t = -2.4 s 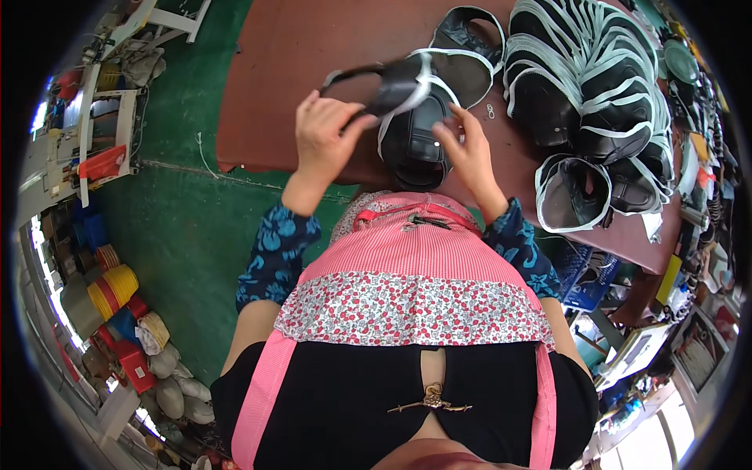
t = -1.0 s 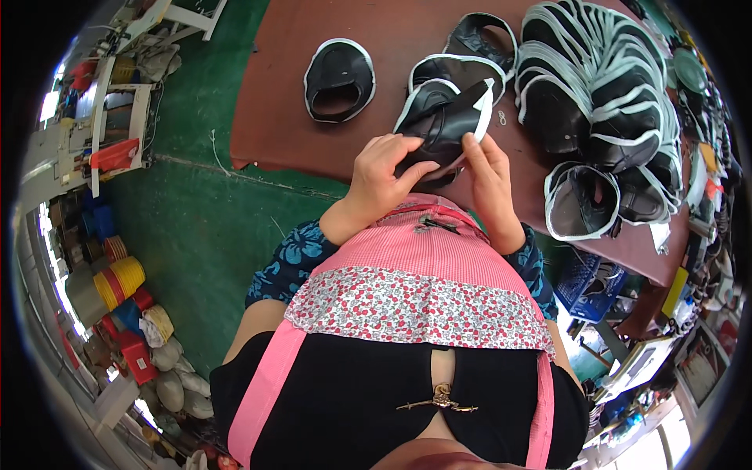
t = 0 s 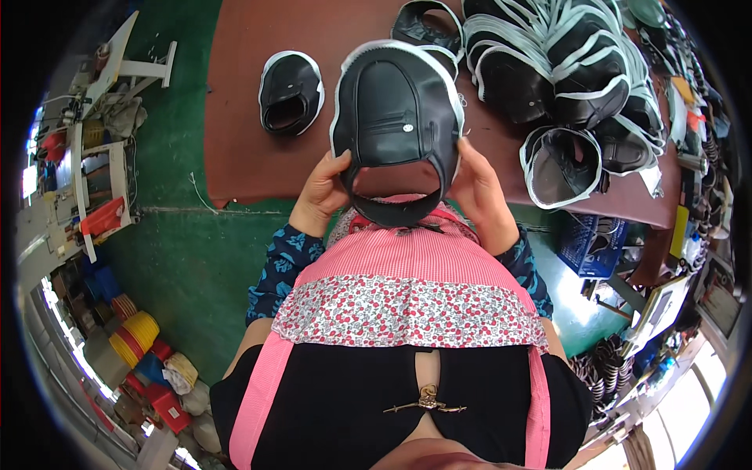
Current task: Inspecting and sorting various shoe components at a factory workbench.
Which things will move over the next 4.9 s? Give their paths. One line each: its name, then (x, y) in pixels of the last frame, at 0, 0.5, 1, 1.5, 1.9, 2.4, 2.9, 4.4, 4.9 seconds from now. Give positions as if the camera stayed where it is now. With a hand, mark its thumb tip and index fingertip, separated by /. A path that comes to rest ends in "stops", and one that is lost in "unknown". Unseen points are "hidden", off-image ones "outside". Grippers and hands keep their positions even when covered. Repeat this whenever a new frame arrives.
black shoe upper with white edge: (396, 127) (424, 162) (412, 168) (275, 110) (281, 108) (281, 108) (281, 108) hidden hidden
black shoe upper with white edge: (439, 60) (439, 60) (439, 60) (411, 93) (389, 103) (409, 130) (430, 141) (394, 134) (394, 134)
black shoe upper with white edge: (428, 26) (428, 26) (428, 26) (428, 26) (428, 26) (428, 26) (428, 26) (397, 88) (304, 157)
left hand: (346, 150)/(369, 135) (387, 147)/(395, 149) (408, 134)/(402, 144) (323, 138)/(312, 125) (349, 128)/(356, 144) (367, 97)/(386, 97) (388, 128)/(384, 108) (362, 106)/(382, 100) (360, 196)/(352, 187)
right hand: (456, 146)/(439, 134) (447, 134)/(437, 124) (406, 158)/(404, 144) (398, 137)/(408, 113) (411, 125)/(406, 117) (496, 143)/(465, 140) (486, 130)/(466, 114) (495, 115)/(470, 97) (415, 133)/(392, 132)

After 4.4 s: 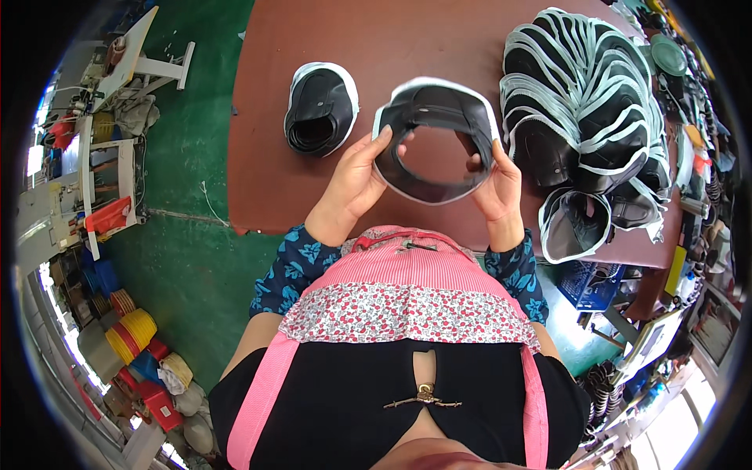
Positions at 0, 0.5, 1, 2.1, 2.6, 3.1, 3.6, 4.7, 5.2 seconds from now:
black shoe upper with white edge: (435, 139) (357, 175) (313, 169) (285, 225) stops
small bunch of black shoe uppers: (573, 224) (573, 224) (573, 224) (525, 200) (609, 283) (580, 287) (511, 221) (449, 176) (448, 227)
black shoe upper with white edge: hidden hidden hidden hidden hidden (583, 229) (580, 234) (573, 206) (573, 206)
left hand: (382, 132)/(399, 128) (374, 214)/(367, 206) (332, 179)/(318, 164) (461, 210)/(474, 190) (555, 231)/(550, 199) (475, 226)/(460, 198) (438, 211)/(421, 189) (419, 168)/(389, 157) (392, 185)/(384, 171)
right hand: (500, 146)/(478, 128) (426, 159)/(405, 157) (472, 198)/(465, 195) (557, 170)/(553, 166) (549, 237)/(551, 221) (497, 239)/(482, 220) (542, 193)/(567, 185) (552, 228)/(551, 222) (451, 162)/(465, 150)

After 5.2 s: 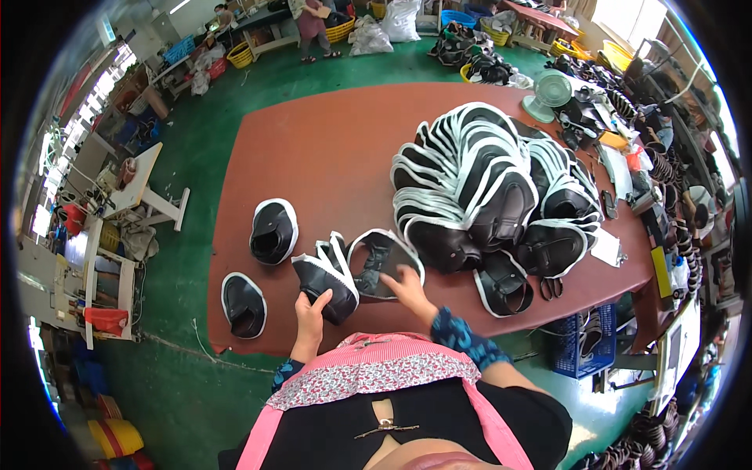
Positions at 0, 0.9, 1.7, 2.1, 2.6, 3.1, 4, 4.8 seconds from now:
small bunch of black shoe uppers: (327, 282) (297, 244) (324, 233) (324, 233) (324, 233) (324, 233) (362, 268) (372, 250)
black shoe upper with white edge: hidden hidden (378, 280) (344, 267) (346, 273) (355, 272) (281, 219) (270, 218)
black shoe upper with white edge: hidden hidden hidden hidden hidden hidden (369, 274) (341, 243)
left hand: (327, 292)/(323, 284) (343, 300)/(336, 286) (339, 297)/(339, 292) (315, 257)/(329, 258) (305, 261)/(316, 259) (347, 294)/(343, 280) (302, 253)/(301, 248) (306, 238)/(322, 237)
right hand: (385, 277)/(399, 268) (364, 286)/(361, 270) (398, 299)/(404, 282) (384, 271)/(384, 259) (378, 252)/(368, 248) (368, 266)/(364, 261) (381, 298)/(400, 294) (394, 257)/(382, 260)

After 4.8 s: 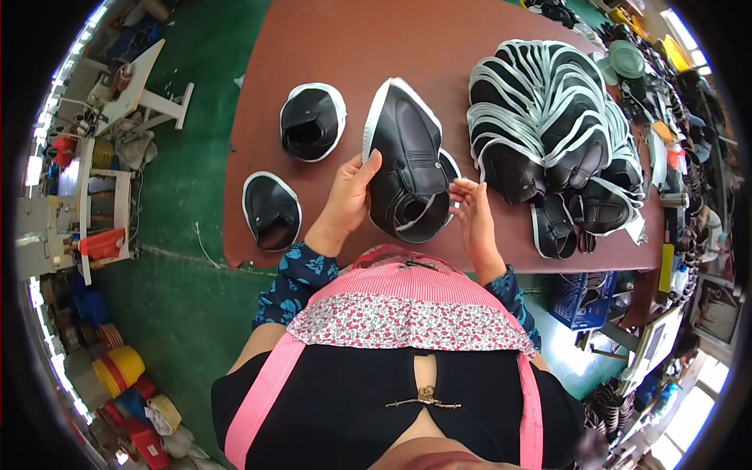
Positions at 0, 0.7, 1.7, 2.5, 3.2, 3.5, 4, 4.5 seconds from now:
small bunch of black shoe uppers: (444, 174) (444, 174) (423, 187) (439, 200) (445, 169) (443, 171) (435, 189) (445, 198)
black shoe upper with white edge: (405, 159) (431, 194) (319, 123) (319, 123) hidden hidden hidden hidden
black shoe upper with white edge: hidden hidden (431, 184) (427, 190) (315, 120) stops
left hand: (374, 153)/(393, 153) (374, 179)/(381, 168) (402, 184)/(403, 184) (403, 196)/(396, 185) (326, 146)/(319, 136) (397, 166)/(415, 166) (415, 214)/(422, 200) (421, 233)/(429, 212)
right hand: (472, 188)/(452, 186) (461, 183)/(444, 174) (458, 218)/(468, 196) (467, 181)/(428, 173) (487, 204)/(468, 193) (498, 193)/(499, 195) (489, 180)/(474, 173) (500, 186)/(492, 174)

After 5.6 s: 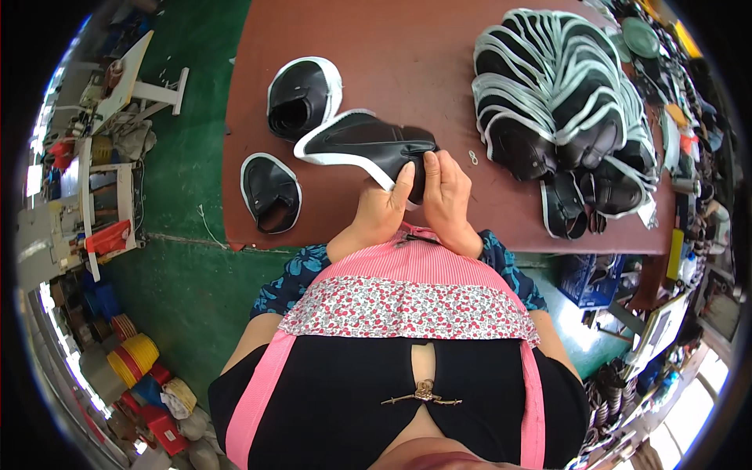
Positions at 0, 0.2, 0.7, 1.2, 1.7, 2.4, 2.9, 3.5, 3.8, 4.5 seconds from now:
small bunch of black shoe uppers: (370, 149) (377, 125) (297, 100) (301, 106) (301, 106) (301, 106) (301, 106) (301, 106) (301, 106) hidden
nested stack of black shoe uppers: (518, 141) (518, 141) (518, 141) (525, 139) (496, 145) (407, 181) (416, 182) (416, 185) (413, 197) (411, 178)
black shoe upper with white edge: hidden hidden hidden hidden hidden hidden hidden hidden (368, 169) (291, 109)
left hand: (407, 169)/(409, 159) (353, 153)/(352, 147) (249, 111)/(254, 107) (248, 140)/(238, 140) (363, 188)/(362, 179) (359, 179)/(354, 153) (364, 179)/(375, 173) (361, 192)/(359, 183) (377, 191)/(363, 182) (390, 150)/(415, 155)
right hand: (427, 156)/(432, 165) (420, 167)/(420, 167) (478, 183)/(480, 176) (513, 140)/(535, 100) (477, 144)/(489, 132) (451, 131)/(438, 134) (484, 154)/(445, 157) (440, 191)/(437, 172) (442, 200)/(441, 177) (504, 202)/(487, 182)

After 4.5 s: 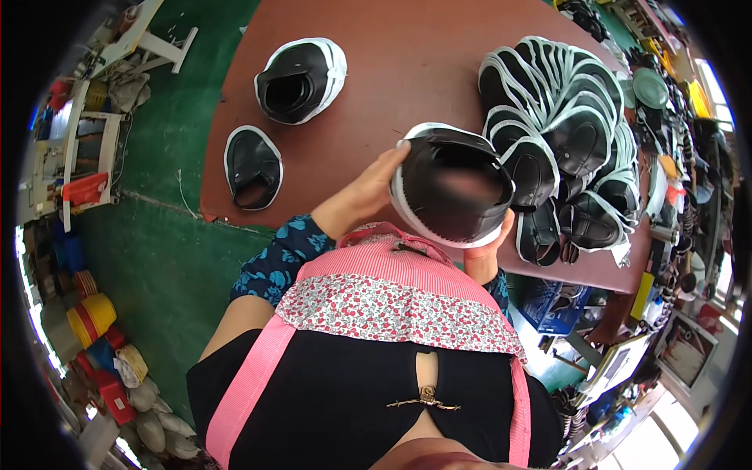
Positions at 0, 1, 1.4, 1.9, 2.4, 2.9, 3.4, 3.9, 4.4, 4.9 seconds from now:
nested stack of black shoe uppers: (452, 184) (484, 183) (486, 185) (489, 188) (478, 178) (473, 168) (505, 172) (478, 175) (477, 179) (509, 182)
black shoe upper with white edge: hidden hidden hidden (427, 126) (397, 115) (397, 115) (397, 115) hidden hidden hidden
black shoe upper with white edge: hidden hidden hidden hidden hidden hidden (402, 143) (388, 120) (388, 120) hidden
black shoe upper with white edge: hidden hidden hidden hidden hidden hidden hidden hidden (471, 173) (375, 123)
left hand: (402, 140)/(425, 150) (392, 155)/(389, 146) (408, 158)/(406, 151) (398, 181)/(394, 169) (427, 144)/(452, 156) (428, 171)/(415, 163) (387, 173)/(378, 165) (412, 136)/(434, 152) (450, 185)/(443, 169) (382, 171)/(384, 169)
right hand: (506, 213)/(493, 191) (505, 221)/(501, 185) (533, 233)/(525, 223) (484, 203)/(497, 175) (527, 247)/(498, 231) (492, 179)/(479, 162) (478, 194)/(487, 178) (527, 214)/(514, 206) (511, 169)/(489, 153) (514, 200)/(513, 187)

